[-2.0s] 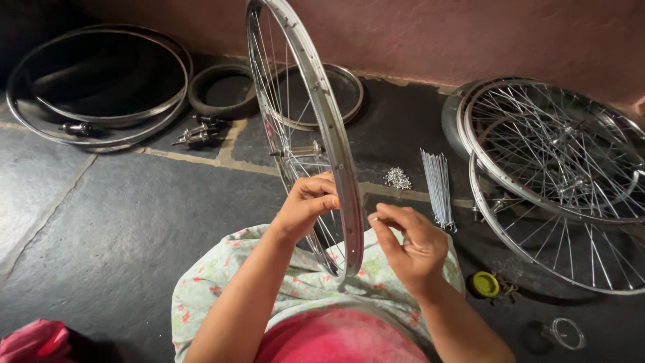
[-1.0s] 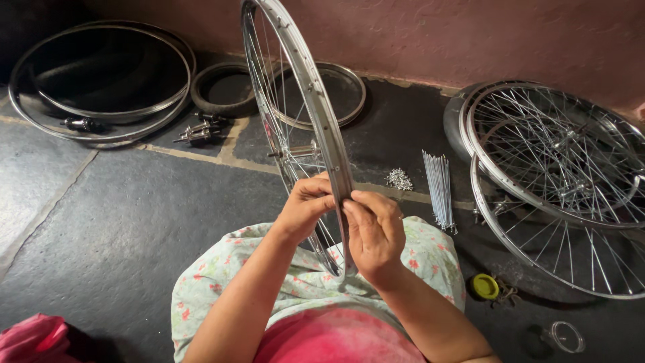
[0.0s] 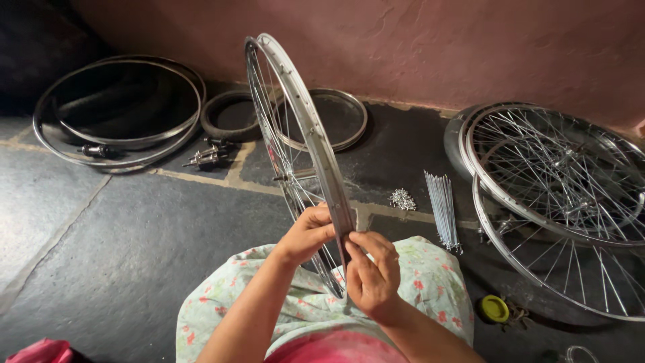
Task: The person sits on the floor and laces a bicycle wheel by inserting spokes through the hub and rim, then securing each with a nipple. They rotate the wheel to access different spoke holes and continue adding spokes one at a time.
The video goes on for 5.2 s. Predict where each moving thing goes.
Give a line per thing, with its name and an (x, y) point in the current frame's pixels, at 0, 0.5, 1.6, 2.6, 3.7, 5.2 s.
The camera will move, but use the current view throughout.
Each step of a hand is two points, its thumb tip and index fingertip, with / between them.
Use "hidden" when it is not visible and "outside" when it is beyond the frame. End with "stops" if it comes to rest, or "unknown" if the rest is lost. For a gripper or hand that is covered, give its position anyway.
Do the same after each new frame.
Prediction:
left hand: (341, 231)/(350, 229) (335, 233)/(346, 233) (334, 239)/(343, 241) (339, 243)/(346, 242) (336, 251)/(344, 246) (335, 245)/(344, 247)
right hand: (357, 255)/(349, 241) (329, 210)/(344, 172) (296, 85)/(277, 73) (284, 73)/(285, 74) (362, 287)/(352, 266) (336, 303)/(334, 279)

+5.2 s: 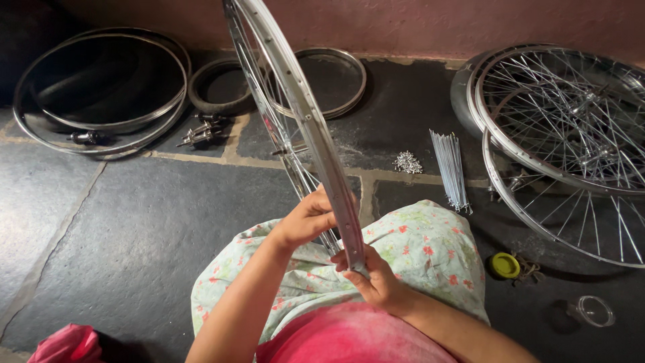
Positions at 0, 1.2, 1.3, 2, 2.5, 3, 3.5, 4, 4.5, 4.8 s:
partly laced silver bicycle wheel: (299, 143) (279, 115) (275, 116) (266, 139) (261, 135) (252, 134) stops
thin metal spoke: hidden hidden hidden hidden (434, 134) (382, 134) (373, 141) stops
left hand: (341, 218)/(350, 219) (235, 145)/(214, 87) (227, 170)/(206, 106) (210, 236)/(174, 169) (189, 210)/(158, 154) (178, 209)/(140, 154) (182, 213)/(143, 158) (184, 216)/(147, 160) stops
right hand: (346, 274)/(343, 251) (443, 193)/(457, 188) (443, 197)/(461, 192) (478, 186)/(475, 190) (446, 129)/(449, 119) (437, 137)/(415, 135) (427, 139)/(408, 142) stops

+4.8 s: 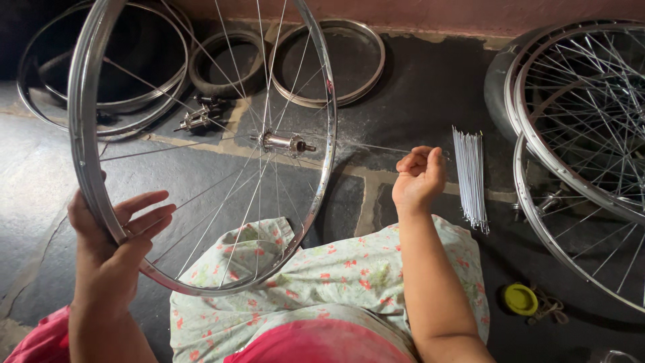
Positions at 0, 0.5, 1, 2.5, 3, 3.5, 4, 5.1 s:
partly laced silver bicycle wheel: (228, 141) (228, 142) (234, 144) (258, 147) (259, 148) (253, 150) (259, 150) (256, 158)
thin metal spoke: (375, 146) (374, 148) (332, 152) hidden hidden (266, 76) hidden hidden
left hand: (141, 239)/(93, 177) (142, 241)/(97, 180) (155, 251)/(112, 192) (221, 42)/(221, 56) (280, 21)/outside (260, 21)/(272, 12) (218, 93)/(239, 80) (196, 196)/(201, 156)
right hand: (442, 151)/(419, 152) (441, 151)/(418, 153) (390, 166)/(374, 161) (326, 166)/(324, 146) (322, 166)/(321, 147) (318, 169)/(316, 149) (309, 155)/(307, 150) (269, 158)/(263, 157)

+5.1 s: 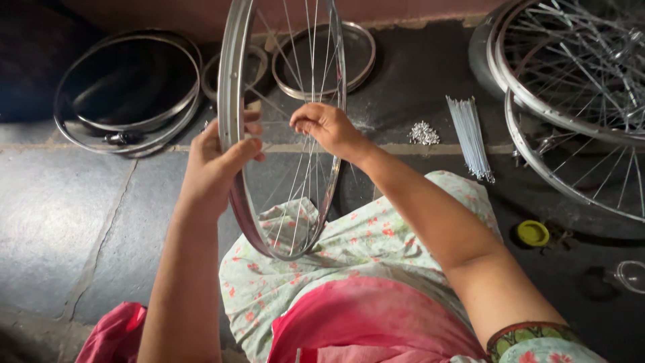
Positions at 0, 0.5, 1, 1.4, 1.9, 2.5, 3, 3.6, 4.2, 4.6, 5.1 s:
partly laced silver bicycle wheel: (290, 119) (293, 121) (292, 112) (289, 105) (293, 108) (305, 113) (284, 134) (294, 127) (290, 129) (287, 132) (282, 133)
small silver spoke nipple: hidden hidden hidden hidden hidden hidden hidden hidden hidden (360, 172) (328, 155)
left hand: (253, 144)/(252, 115) (257, 159)/(262, 128) (248, 182)/(256, 135) (252, 181)/(258, 138) (256, 189)/(264, 151) (339, 175)/(330, 161) (349, 181)/(337, 168) (352, 164)/(356, 160) (330, 160)/(335, 158) stops
right hand: (298, 125)/(293, 125) (379, 105)/(377, 96) (434, 141)/(432, 136) (437, 145)/(436, 143) (430, 141)/(433, 138) (379, 213)/(375, 216) (351, 253)/(346, 251) (360, 250)/(356, 245) (375, 239)/(369, 237) (368, 174)/(367, 164) (339, 172)/(326, 157)

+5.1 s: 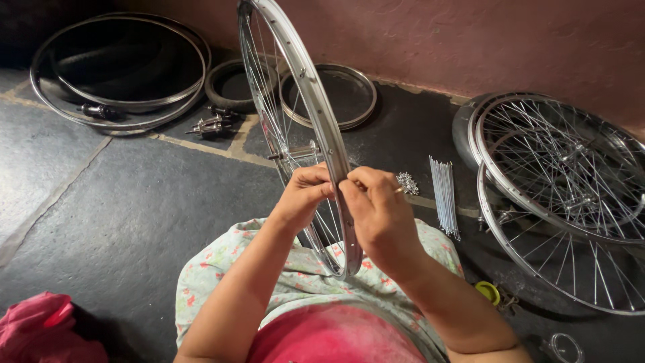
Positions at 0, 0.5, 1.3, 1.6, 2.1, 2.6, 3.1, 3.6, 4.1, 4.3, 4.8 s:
left hand: (334, 188)/(339, 185) (334, 190)/(337, 188) (327, 191)/(336, 184) (326, 191)/(334, 186) (330, 186)/(342, 187) (331, 190)/(344, 182) (337, 194)/(348, 185) (339, 194)/(350, 193) (335, 198)/(347, 186) stops
right hand: (348, 197)/(343, 181) (346, 195)/(345, 181) (346, 212)/(338, 187) (342, 216)/(332, 193) (345, 201)/(340, 187) (299, 159)/(310, 89) (299, 136)/(297, 78) (353, 206)/(352, 194) (345, 208)/(345, 196) (348, 207)/(345, 197) (346, 202)/(346, 197)

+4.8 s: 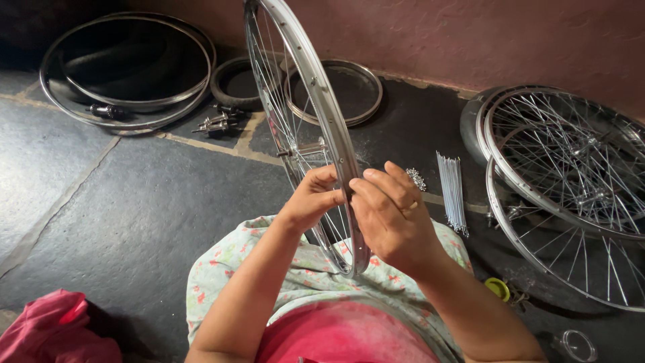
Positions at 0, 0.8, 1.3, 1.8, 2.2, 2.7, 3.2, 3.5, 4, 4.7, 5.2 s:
left hand: (346, 195)/(354, 183) (342, 194)/(344, 189) (340, 192)/(351, 187) (337, 192)/(343, 182) (332, 195)/(342, 189) (333, 198)/(336, 192) (335, 202)/(342, 204) (337, 205)/(346, 205) (338, 207)/(342, 205) (333, 202)/(344, 193) (311, 130)/(299, 95)
right hand: (355, 200)/(354, 195) (349, 200)/(352, 193) (350, 211)/(346, 198) (347, 205)/(348, 194) (344, 216)/(338, 201) (343, 211)/(342, 199) (370, 223)/(371, 207) (359, 249)/(359, 230) (353, 251)/(357, 233) (344, 213)/(345, 203) (332, 247)/(356, 216)

